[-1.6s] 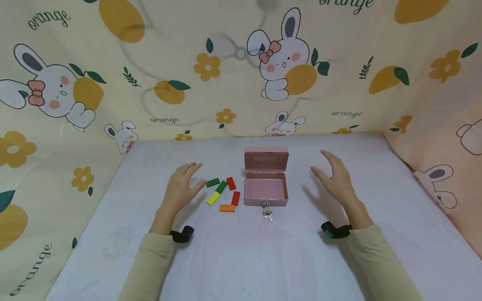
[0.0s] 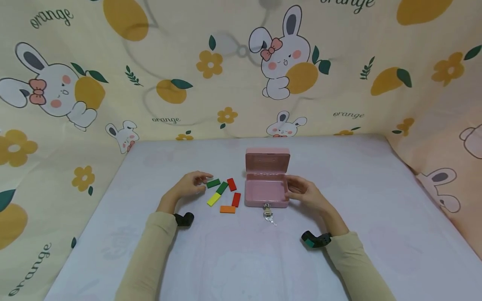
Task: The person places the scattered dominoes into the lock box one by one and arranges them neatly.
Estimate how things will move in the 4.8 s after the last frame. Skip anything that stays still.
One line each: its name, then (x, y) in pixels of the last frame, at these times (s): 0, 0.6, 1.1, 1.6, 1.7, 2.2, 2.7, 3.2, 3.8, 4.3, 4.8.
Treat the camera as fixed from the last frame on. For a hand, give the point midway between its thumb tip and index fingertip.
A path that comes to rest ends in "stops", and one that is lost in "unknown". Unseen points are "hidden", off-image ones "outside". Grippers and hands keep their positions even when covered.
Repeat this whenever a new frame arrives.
green domino: (213, 183) (214, 183) (215, 184) (214, 184) (214, 182) (216, 180) (230, 179) (244, 182) (255, 185) (264, 185) (270, 186)
left hand: (213, 183) (218, 183) (219, 185) (218, 184) (217, 184) (221, 182) (234, 181) (247, 183) (259, 187) (267, 187) (274, 188)

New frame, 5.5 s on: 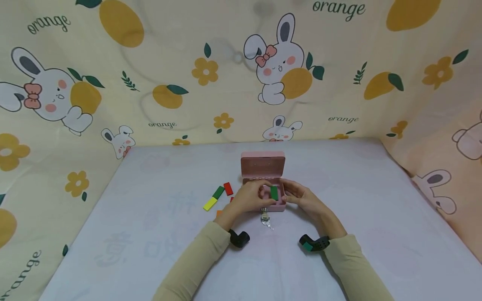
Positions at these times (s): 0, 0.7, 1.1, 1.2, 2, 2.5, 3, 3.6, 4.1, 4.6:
left hand: (278, 195) (283, 194) (283, 193) (283, 193) (284, 193) (282, 192) (275, 192) (265, 195) (252, 196) (244, 199)

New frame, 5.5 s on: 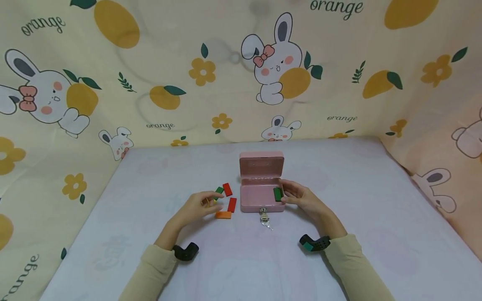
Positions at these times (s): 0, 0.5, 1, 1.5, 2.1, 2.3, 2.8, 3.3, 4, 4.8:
yellow domino: (213, 202) (213, 202) (213, 202) (209, 205) (208, 207) (208, 207) (209, 207) (211, 205) (217, 200) (220, 195)
left hand: (227, 203) (219, 205) (214, 205) (213, 206) (212, 209) (212, 209) (212, 208) (214, 206) (221, 202) (225, 196)

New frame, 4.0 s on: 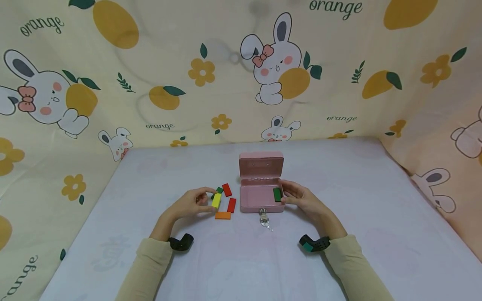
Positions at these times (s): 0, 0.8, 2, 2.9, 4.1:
yellow domino: (216, 201) (219, 195) (228, 190) (238, 189) (249, 188)
left hand: (221, 202) (224, 196) (233, 191) (243, 191) (254, 189)

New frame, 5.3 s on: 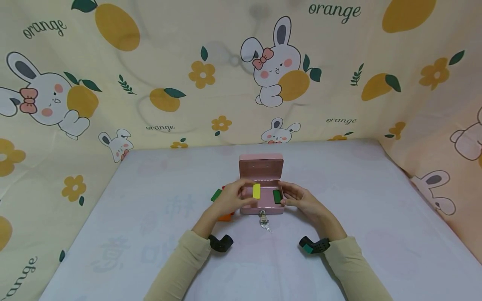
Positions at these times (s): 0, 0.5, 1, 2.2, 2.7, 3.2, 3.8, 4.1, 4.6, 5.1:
yellow domino: (257, 191) (261, 193) (264, 192) (271, 193) stops
left hand: (261, 193) (266, 195) (269, 195) (276, 195) stops

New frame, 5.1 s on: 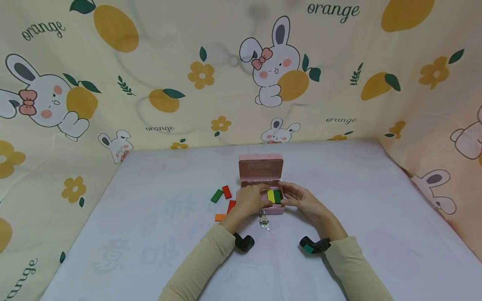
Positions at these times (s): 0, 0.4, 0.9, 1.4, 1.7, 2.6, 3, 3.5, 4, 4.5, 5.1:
left hand: (276, 195) (276, 192) (276, 192) (268, 194) (264, 196) (250, 201) (243, 204) (238, 205) stops

